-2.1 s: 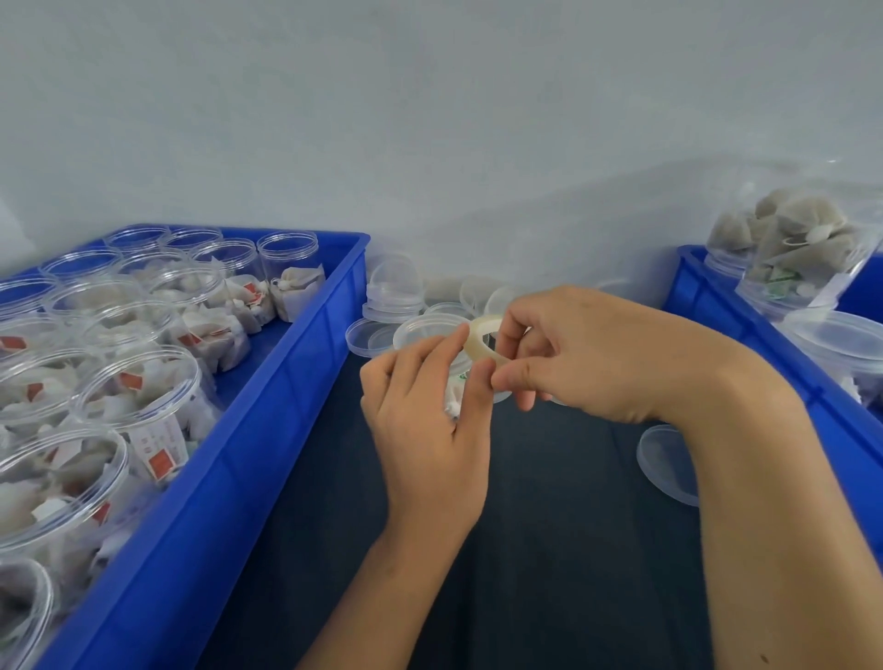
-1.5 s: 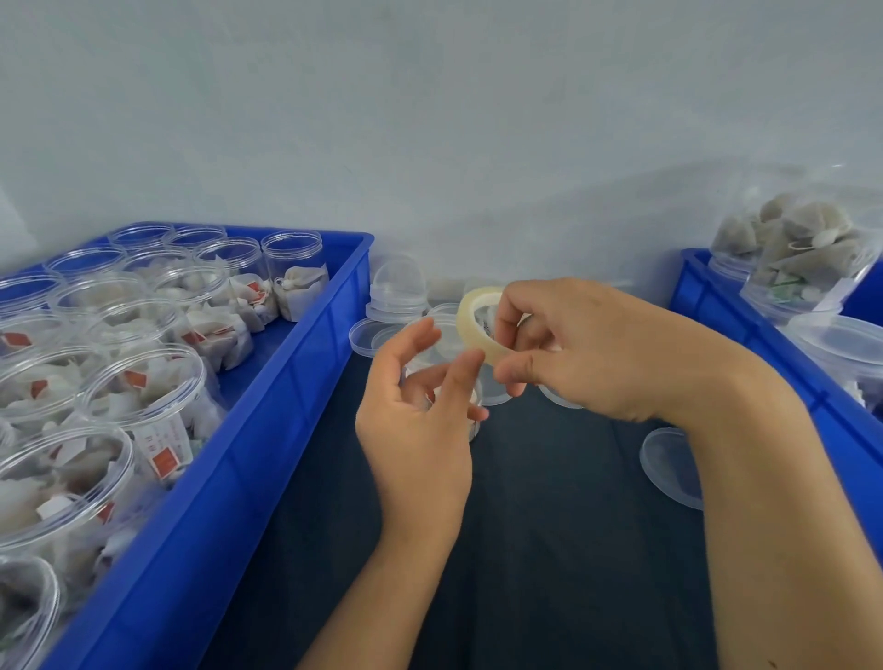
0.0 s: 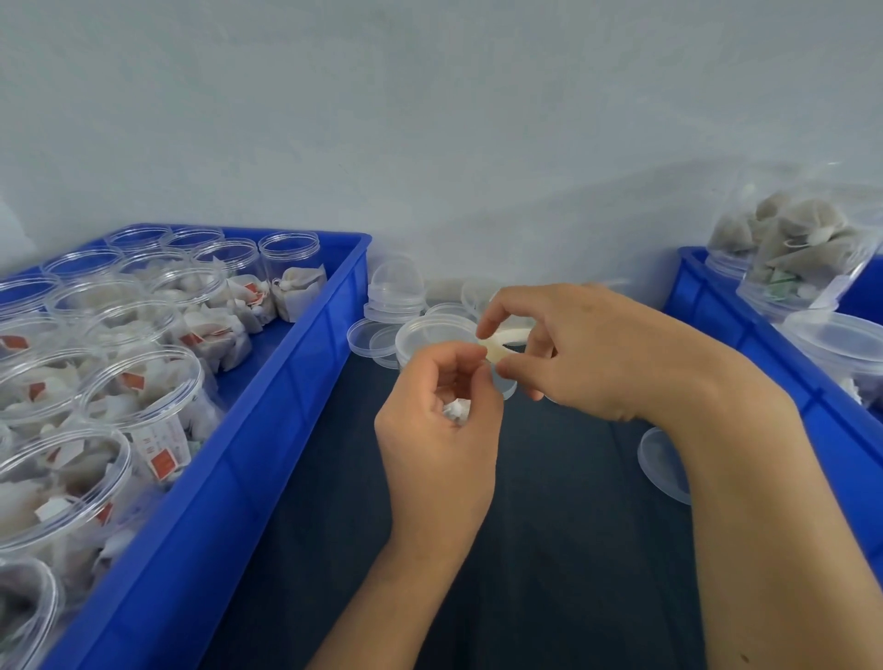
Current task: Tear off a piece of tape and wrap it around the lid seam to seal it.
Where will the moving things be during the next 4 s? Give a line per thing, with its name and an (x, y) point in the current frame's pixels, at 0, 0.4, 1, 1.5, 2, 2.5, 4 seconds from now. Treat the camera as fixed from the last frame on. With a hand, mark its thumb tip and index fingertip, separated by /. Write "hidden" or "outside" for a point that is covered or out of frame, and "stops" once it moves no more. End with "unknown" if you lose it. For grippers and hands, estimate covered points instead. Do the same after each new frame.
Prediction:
clear lidded cup of tea bags: (439, 377) (439, 377) (443, 382) (452, 402) (445, 411) (429, 412) (436, 416)
roll of clear tape: (527, 351) (561, 399) (553, 396) (564, 392) hidden hidden (542, 396)
left hand: (482, 365)/(483, 354) (486, 373)/(480, 368) (479, 388)/(398, 309) (492, 377)/(419, 302) (465, 358)/(417, 342) (424, 352)/(397, 346) (476, 357)/(409, 330)
right hand: (492, 358)/(482, 338) (495, 364)/(495, 386) (496, 363)/(498, 383) (493, 349)/(512, 376) (468, 343)/(490, 363) (478, 340)/(477, 360) (481, 341)/(490, 358)

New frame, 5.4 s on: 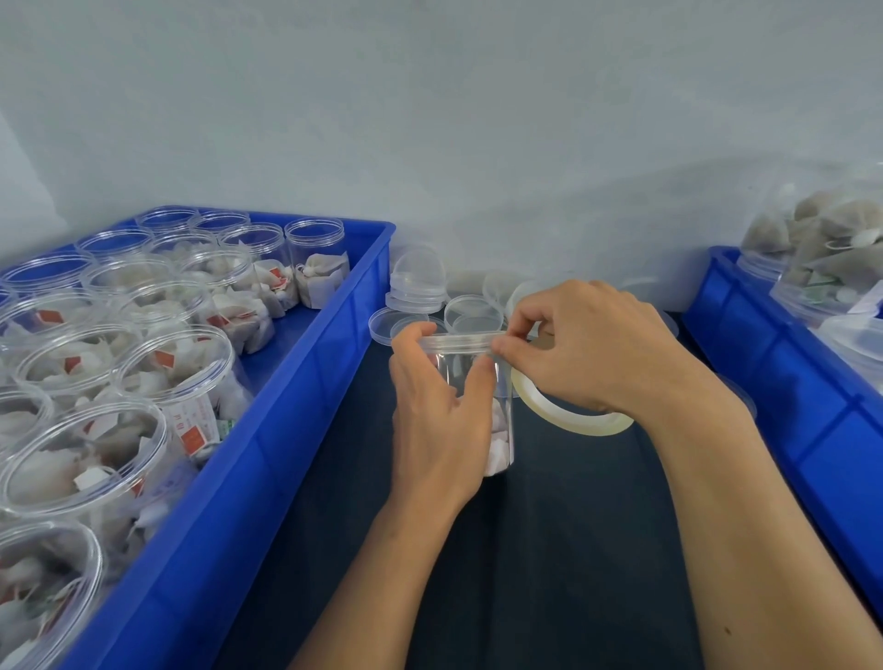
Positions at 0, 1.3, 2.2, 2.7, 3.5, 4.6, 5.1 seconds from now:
left hand: (486, 357)/(443, 323) (474, 342)/(450, 329) (459, 332)/(431, 320) (471, 341)/(431, 329) (480, 337)/(468, 328) (459, 335)/(458, 340) (470, 337)/(457, 322)
right hand: (493, 336)/(519, 349) (528, 337)/(520, 334) (511, 334)/(517, 343) (517, 344)/(518, 351) (495, 344)/(490, 347) (500, 351)/(525, 387) (504, 351)/(538, 390)

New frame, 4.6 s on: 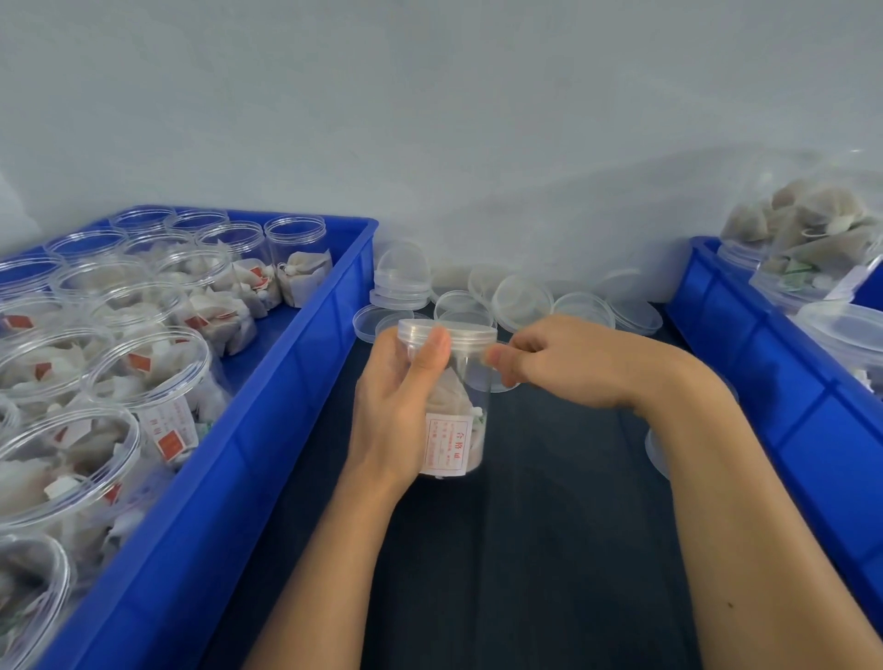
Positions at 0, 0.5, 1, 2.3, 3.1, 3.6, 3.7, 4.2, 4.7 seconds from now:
left hand: (439, 330)/(441, 335) (450, 333)/(439, 318) (425, 331)/(424, 326) (433, 329)/(435, 344) (465, 342)/(415, 331) (438, 329)/(402, 333) (432, 330)/(402, 334) (430, 335)/(425, 344) (435, 333)/(438, 340)
right hand: (483, 345)/(509, 381) (486, 345)/(522, 383) (482, 338)/(506, 377) (484, 339)/(517, 382) (488, 337)/(514, 379) (493, 335)/(538, 359) (490, 330)/(528, 354) (484, 333)/(545, 361) (488, 340)/(511, 376)

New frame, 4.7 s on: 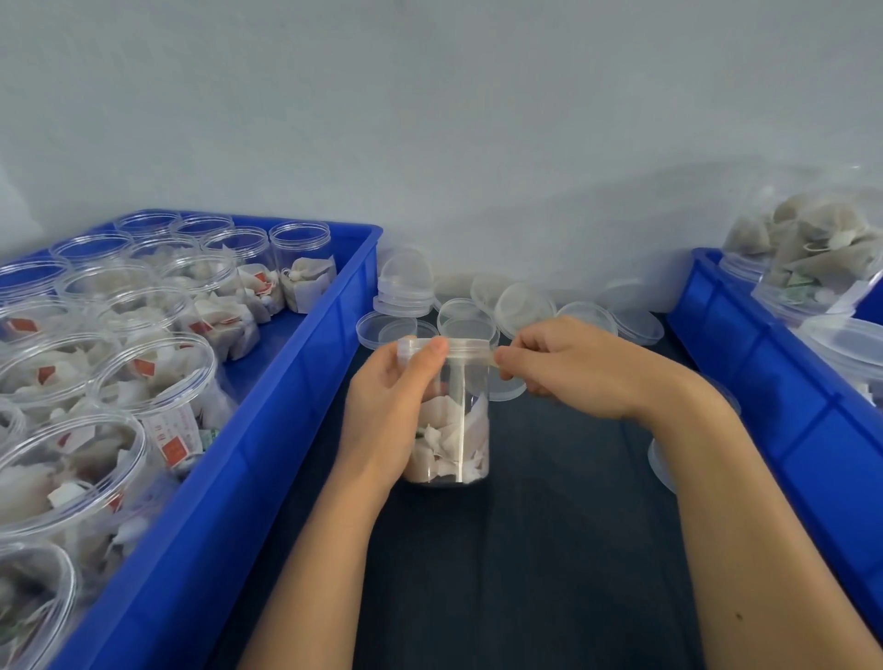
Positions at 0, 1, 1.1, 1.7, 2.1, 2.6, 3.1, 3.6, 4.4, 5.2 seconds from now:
roll of clear tape: hidden hidden hidden hidden hidden hidden hidden hidden (552, 406) (528, 383)
left hand: (442, 342)/(443, 348) (469, 356)/(431, 350) (474, 356)/(430, 348) (441, 340)/(435, 349) (441, 344)/(448, 354) (475, 363)/(434, 350) (454, 349)/(427, 325) (481, 361)/(444, 337) (480, 371)/(472, 355) (463, 351)/(406, 310)
right hand: (493, 349)/(516, 385) (484, 340)/(539, 395) (488, 344)/(536, 393) (489, 350)/(546, 380) (495, 358)/(549, 385) (494, 341)/(549, 383) (495, 348)/(532, 398) (484, 348)/(520, 400) (487, 361)/(543, 404) (487, 359)/(516, 387)

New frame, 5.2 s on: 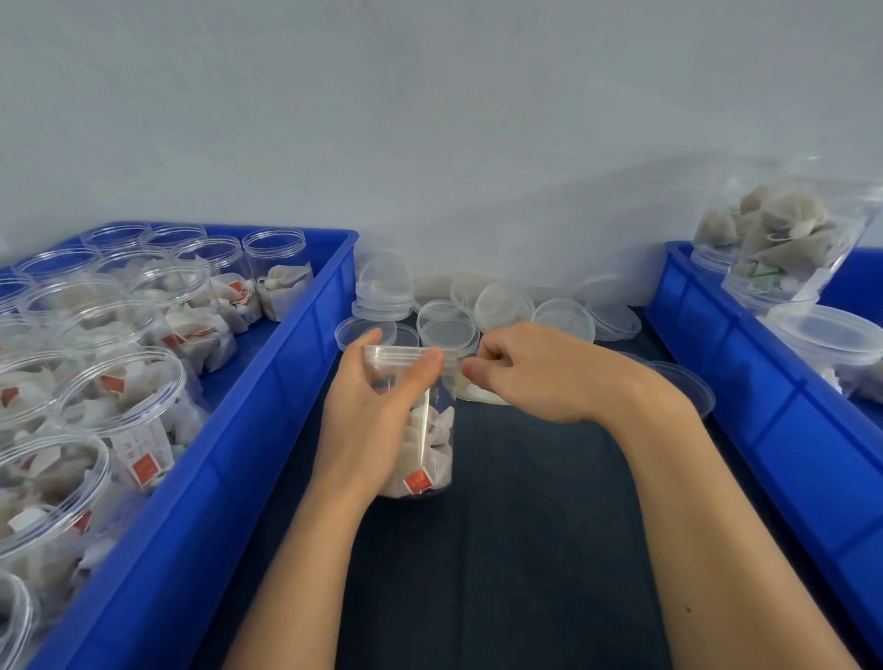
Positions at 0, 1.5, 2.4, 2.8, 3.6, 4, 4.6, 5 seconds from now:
left hand: (435, 353)/(380, 315) (402, 343)/(401, 332) (406, 341)/(416, 351) (397, 341)/(420, 356) (461, 365)/(404, 344) (438, 364)/(406, 357) (448, 365)/(399, 358) (440, 357)/(374, 320)
right hand: (462, 360)/(492, 386) (446, 358)/(502, 399) (454, 355)/(491, 386) (456, 356)/(495, 387) (460, 362)/(492, 388) (440, 362)/(476, 401) (467, 364)/(489, 395) (462, 359)/(506, 386)

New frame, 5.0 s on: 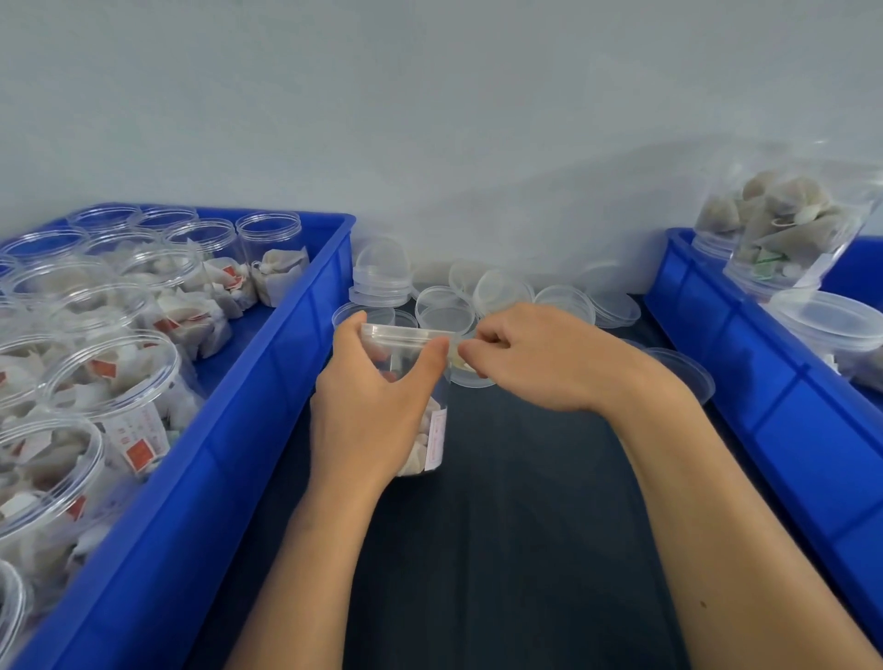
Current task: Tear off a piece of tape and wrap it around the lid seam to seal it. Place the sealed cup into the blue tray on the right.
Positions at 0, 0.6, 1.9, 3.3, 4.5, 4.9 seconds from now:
clear lidded cup of tea bags: (404, 399) (416, 406) (415, 408) (440, 420) (504, 419) (741, 208)
roll of clear tape: (502, 359) (510, 366) (504, 357) hidden hidden (555, 411)
left hand: (442, 341)/(373, 305) (464, 351)/(391, 323) (418, 336)/(427, 361) (454, 346)/(426, 318) (507, 388)/(472, 308) (740, 275)/(746, 217)
right hand: (464, 344)/(508, 371) (458, 346)/(516, 369) (474, 334)/(536, 347) (483, 386)/(504, 421) (485, 369)/(501, 319) (717, 117)/(767, 91)

